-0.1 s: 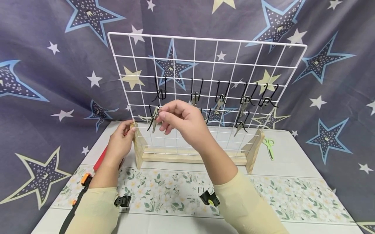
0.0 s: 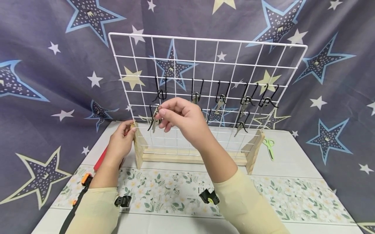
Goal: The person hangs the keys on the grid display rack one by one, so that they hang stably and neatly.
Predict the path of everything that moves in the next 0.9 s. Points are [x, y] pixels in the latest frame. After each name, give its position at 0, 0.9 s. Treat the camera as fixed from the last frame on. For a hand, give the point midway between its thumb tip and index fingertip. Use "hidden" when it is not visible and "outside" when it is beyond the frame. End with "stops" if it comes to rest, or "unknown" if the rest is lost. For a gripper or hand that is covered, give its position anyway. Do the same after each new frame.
metal key on a ring: [158, 114] [159, 105]
right hand: [157, 112] [157, 99]

